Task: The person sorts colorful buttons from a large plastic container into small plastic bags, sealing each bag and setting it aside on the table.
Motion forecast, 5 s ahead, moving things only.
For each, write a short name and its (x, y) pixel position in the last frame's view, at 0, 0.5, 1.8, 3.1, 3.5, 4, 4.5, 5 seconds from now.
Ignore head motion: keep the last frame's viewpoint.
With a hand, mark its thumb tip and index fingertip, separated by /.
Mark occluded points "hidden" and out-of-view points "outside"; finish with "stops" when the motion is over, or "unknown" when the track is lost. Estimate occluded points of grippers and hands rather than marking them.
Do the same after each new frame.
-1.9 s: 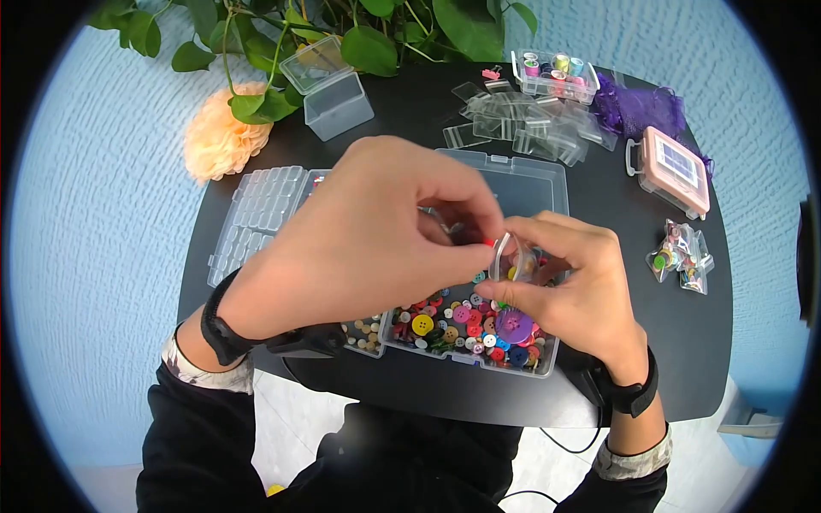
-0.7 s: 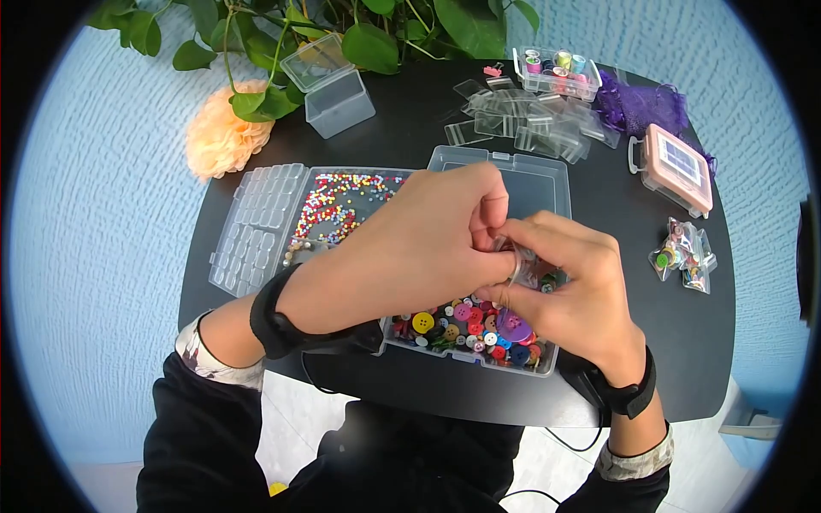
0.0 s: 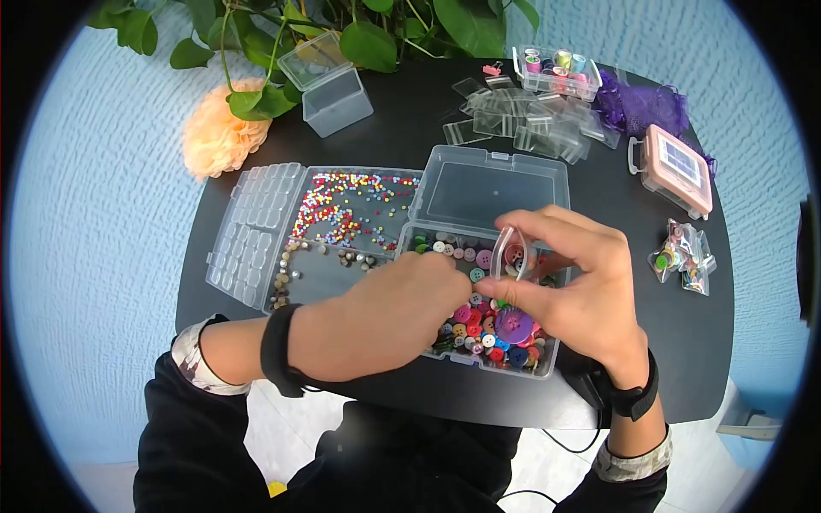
small clear zip bag: (516, 255) (515, 256) (532, 256) (532, 241) (541, 241) (542, 251) (540, 223) (533, 219)
left hand: (442, 311)/(440, 304) (477, 255)/(489, 232) (497, 268)/(510, 253) (502, 252)/(505, 236) (508, 244)/(513, 234) (512, 251)/(521, 237) (517, 259)/(524, 228) (505, 225)/(515, 211)
right hand: (491, 283)/(502, 224) (493, 287)/(494, 223) (496, 269)/(507, 222) (498, 262)/(517, 205) (510, 260)/(527, 209) (506, 262)/(521, 214) (513, 245)/(539, 187) (520, 233)/(538, 174)

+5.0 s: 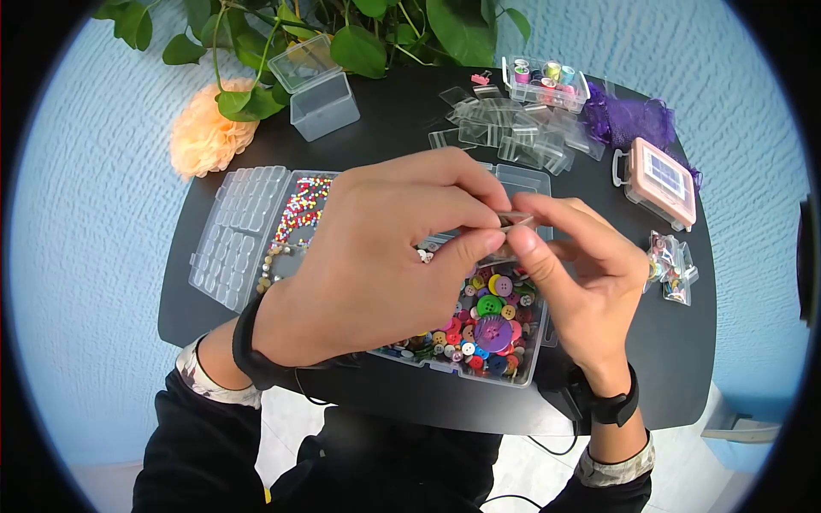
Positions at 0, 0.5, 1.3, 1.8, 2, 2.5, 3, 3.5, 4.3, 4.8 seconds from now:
small clear zip bag: (513, 232) (510, 235) (509, 246) (507, 250) (508, 248) (504, 253) (501, 268) (501, 273) (531, 288) (660, 301)
left hand: (485, 237)/(495, 224) (484, 235)/(506, 220) (465, 253)/(484, 234) (472, 260)/(487, 243) (474, 259)/(489, 242) (474, 260)/(485, 244) (474, 251)/(465, 244) (486, 251)/(499, 218) (483, 259)/(480, 256) (412, 275)/(410, 270)
right hand: (500, 245)/(520, 188) (523, 231)/(521, 207) (513, 241)/(509, 226) (509, 243)/(505, 231) (510, 239)/(506, 224) (504, 245)/(501, 231) (508, 250)/(505, 230) (504, 266)/(505, 249) (555, 276)/(557, 280) (674, 306)/(669, 302)

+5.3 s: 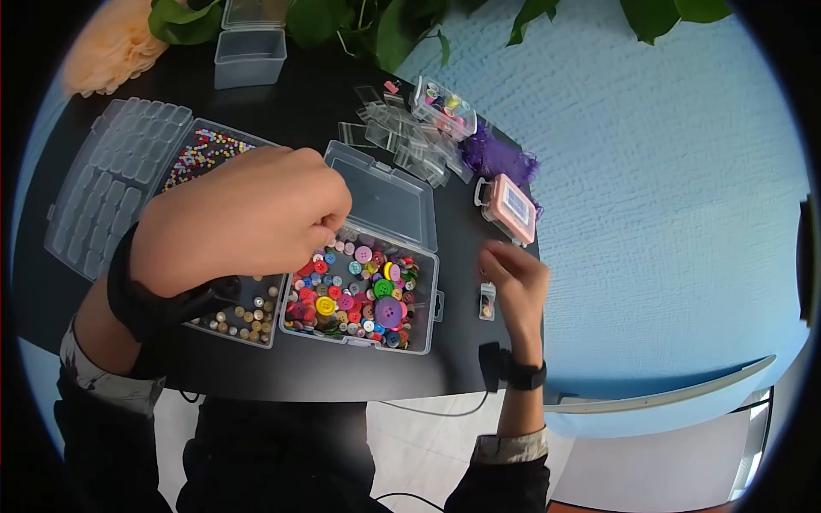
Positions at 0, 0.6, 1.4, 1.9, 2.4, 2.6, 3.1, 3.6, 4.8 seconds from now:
small clear zip bag: hidden (434, 159) (460, 140) (438, 140) (448, 144) (452, 140) hidden hidden (452, 126)
left hand: (311, 232)/(302, 231) (299, 204)/(291, 207) (446, 131)/(439, 123) (413, 131)/(446, 95) (426, 142)/(427, 113) (434, 137)/(434, 110) (427, 115)/(443, 101) (420, 133)/(412, 119) (388, 84)/(387, 71)
right hand: (488, 251)/(487, 244) (423, 168)/(434, 152) (436, 154)/(446, 141) (411, 172)/(441, 105) (416, 180)/(456, 110) (418, 183)/(458, 106) (446, 127)/(464, 112) (439, 132)/(450, 117) (412, 167)/(466, 92)

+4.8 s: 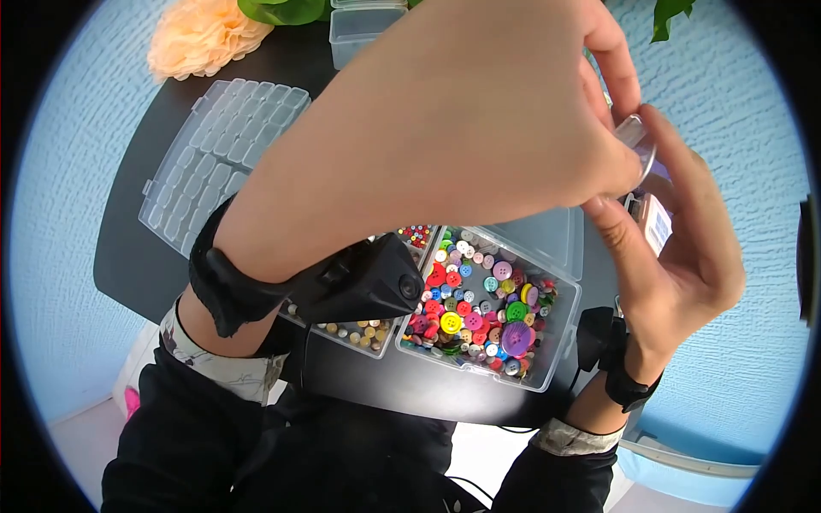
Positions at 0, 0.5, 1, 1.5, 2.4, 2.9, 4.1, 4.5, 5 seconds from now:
small clear zip bag: (636, 151) (636, 147) (606, 170) (618, 179) (599, 151) (618, 170) (547, 277) (554, 284) (551, 274)
left hand: (557, 81)/(556, 63) (536, 99)/(539, 81) (594, 126)/(599, 113) (600, 146)/(609, 136) (464, 322)/(485, 290) (471, 324)/(489, 313) (569, 266)/(579, 258) (559, 277)/(572, 269) (556, 265)/(569, 247)
right hand: (581, 192)/(651, 107) (584, 186)/(643, 109) (542, 193)/(569, 118) (568, 226)/(593, 162) (648, 274)/(678, 241) (631, 278)/(662, 239) (519, 300)/(544, 244) (522, 296)/(548, 242) (522, 295)/(554, 239)

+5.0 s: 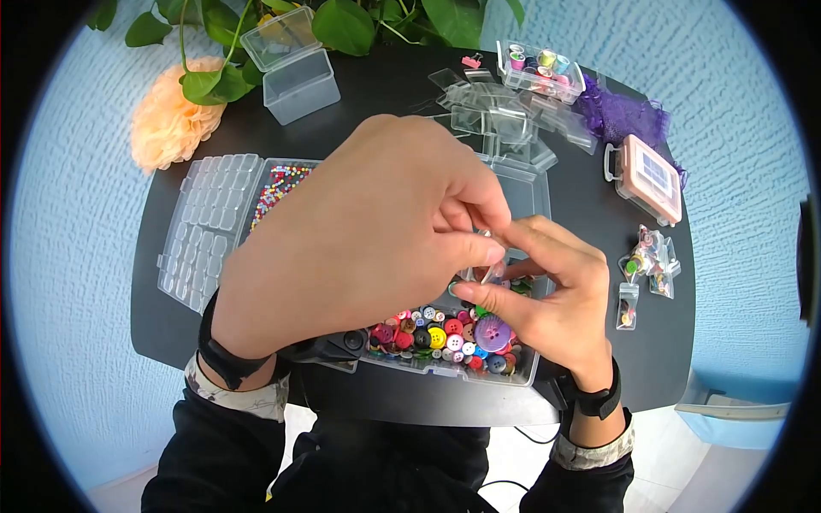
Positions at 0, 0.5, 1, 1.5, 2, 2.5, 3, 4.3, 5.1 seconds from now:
small clear zip bag: (486, 260) (493, 253) (492, 254) (491, 271) (502, 276) (489, 269) (485, 266) (499, 278) (519, 242)
large yellow button: (436, 337) (436, 337) (430, 321) (497, 231) (501, 242) (469, 243) (416, 326) stops
dark round button: (421, 339) (421, 339) (439, 314) (469, 272) (475, 272) (480, 272) (480, 268) hidden (513, 246)
left hand: (470, 251)/(485, 228) (408, 320)/(435, 285) (422, 322)/(423, 317) (476, 241)/(487, 219) (472, 243)/(478, 226) (436, 252)/(441, 230) (416, 242)/(409, 235) (438, 282)/(443, 271) (450, 331)/(459, 318)
right hand: (461, 289)/(478, 223) (478, 283)/(499, 224) (472, 287)/(488, 228) (462, 300)/(482, 246) (463, 296)/(475, 234) (460, 295)/(477, 234) (461, 293)/(479, 237) (468, 291)/(483, 239) (490, 263)/(515, 206)

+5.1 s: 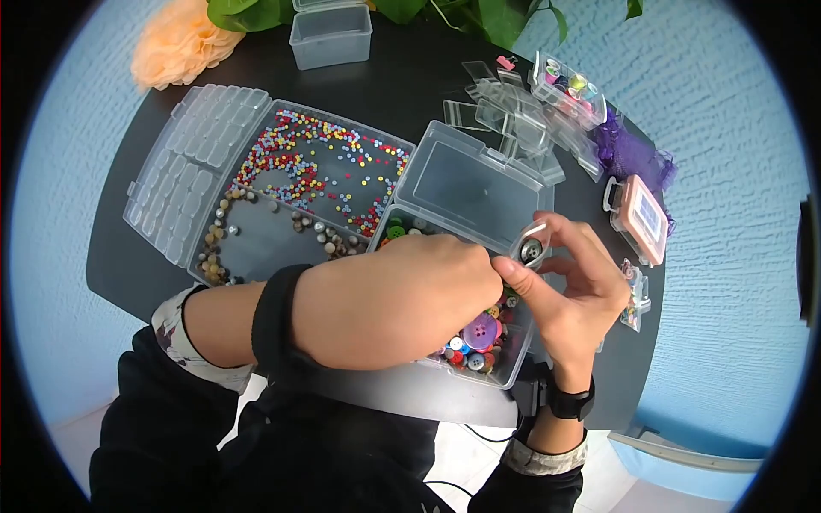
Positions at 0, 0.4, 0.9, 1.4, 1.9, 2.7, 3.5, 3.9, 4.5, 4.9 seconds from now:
small clear zip bag: (532, 248) (521, 251) (520, 264) (516, 259) (515, 258) (712, 175) (657, 116) (658, 111) (646, 85) (641, 103)
pale teal button: hidden hidden hidden (515, 261) (578, 238) (711, 182) hidden hidden hidden hidden
left hand: (442, 321)/(454, 309) (448, 325)/(461, 312) (494, 251)/(498, 241) (508, 243)/(491, 228) (517, 248)/(491, 224) (658, 201)/(694, 169) (624, 152)/(652, 106) (639, 157)/(660, 116) (624, 97)/(642, 58) (602, 104)/(628, 84)
right hand: (499, 261)/(537, 212) (490, 266)/(523, 217) (480, 274)/(513, 225) (482, 274)/(516, 226) (480, 276)/(513, 230) (652, 183)/(710, 130) (613, 144)/(668, 72) (614, 139)/(666, 69) (600, 121)/(652, 62) (590, 127)/(624, 61)

